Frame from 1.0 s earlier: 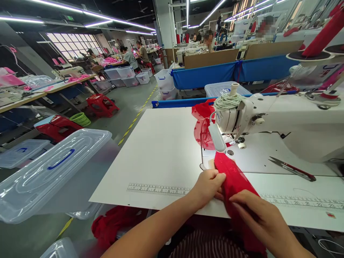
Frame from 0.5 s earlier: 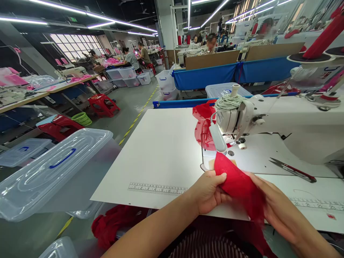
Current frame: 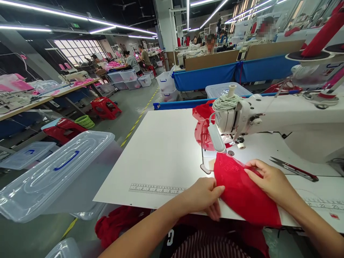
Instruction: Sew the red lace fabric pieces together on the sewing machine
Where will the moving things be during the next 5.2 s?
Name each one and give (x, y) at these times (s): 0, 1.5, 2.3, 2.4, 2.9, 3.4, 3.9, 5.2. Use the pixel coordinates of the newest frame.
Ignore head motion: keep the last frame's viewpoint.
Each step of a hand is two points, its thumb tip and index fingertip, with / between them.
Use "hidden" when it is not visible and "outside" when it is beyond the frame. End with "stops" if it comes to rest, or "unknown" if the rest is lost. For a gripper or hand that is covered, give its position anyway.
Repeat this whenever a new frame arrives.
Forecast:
red lace fabric piece: (245, 191) (239, 191) (241, 190) (241, 190) (241, 193) (233, 187) stops
left hand: (225, 188)/(225, 194) (219, 170)/(226, 175) (217, 171)/(227, 176) (218, 170)/(227, 176) (216, 168)/(223, 174) (211, 154)/(215, 156) (209, 160)/(218, 157) (208, 154)/(214, 156)

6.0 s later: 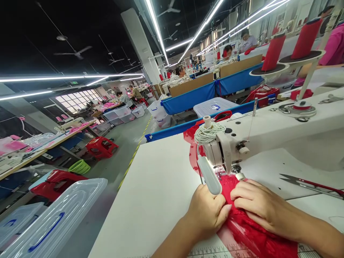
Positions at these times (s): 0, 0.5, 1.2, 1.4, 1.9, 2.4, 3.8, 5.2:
red lace fabric piece: (246, 226) (255, 234) (257, 233) (256, 233) (256, 227) (257, 226) (251, 217) (232, 205)
left hand: (229, 204)/(219, 209) (239, 213)/(228, 199) (257, 241)/(232, 195) (257, 238)/(232, 193) (249, 223)/(229, 187) (252, 232)/(230, 202) (243, 214)/(226, 184) (240, 223)/(225, 187)
right hand: (244, 205)/(238, 213) (242, 205)/(241, 214) (249, 200)/(249, 212) (248, 198)/(249, 210) (244, 190)/(243, 201) (248, 193)/(233, 197) (246, 186)/(229, 187) unknown

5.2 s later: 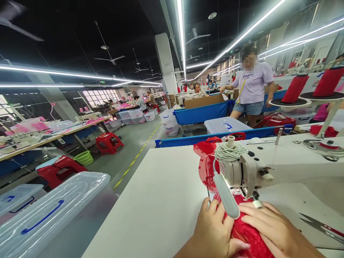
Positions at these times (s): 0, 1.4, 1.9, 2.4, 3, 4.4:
red lace fabric piece: (246, 233) (242, 226) (241, 216) (241, 220) (243, 228) (255, 240)
left hand: (257, 257)/(238, 211) (203, 184)/(210, 180) (244, 243)/(234, 247) (244, 240)/(238, 253) (250, 249)/outside (259, 256)/outside

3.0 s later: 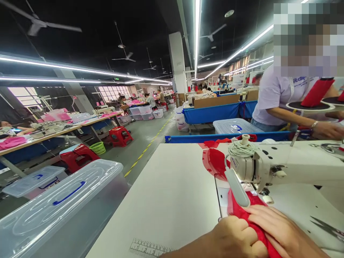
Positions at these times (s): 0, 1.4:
red lace fabric piece: (248, 219) (261, 228)
left hand: (254, 237)/(248, 247) (264, 240)/(254, 244)
right hand: (261, 226)/(243, 215) (255, 212)/(264, 219)

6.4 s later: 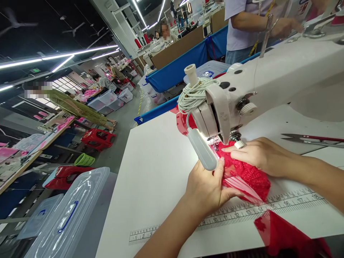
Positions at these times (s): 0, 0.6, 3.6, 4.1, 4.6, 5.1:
red lace fabric piece: (242, 175) (243, 176) (230, 150) (235, 156) (228, 151) (230, 160)
left hand: (249, 197)/(224, 158) (249, 204)/(227, 163) (218, 155)/(213, 159) unknown

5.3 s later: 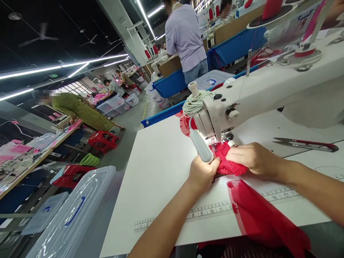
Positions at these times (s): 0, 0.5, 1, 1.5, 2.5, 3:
red lace fabric piece: (228, 161) (233, 168) (233, 168) (231, 166) (229, 163) (228, 162)
left hand: (212, 161)/(216, 167) (241, 190)/(221, 161) (241, 192)/(221, 159) (239, 186)/(220, 155) stops
right hand: (232, 159)/(237, 168) (234, 159)/(237, 167) (237, 156)/(235, 166) (238, 153)/(236, 164) (237, 154)/(233, 161) (236, 154)/(229, 159)

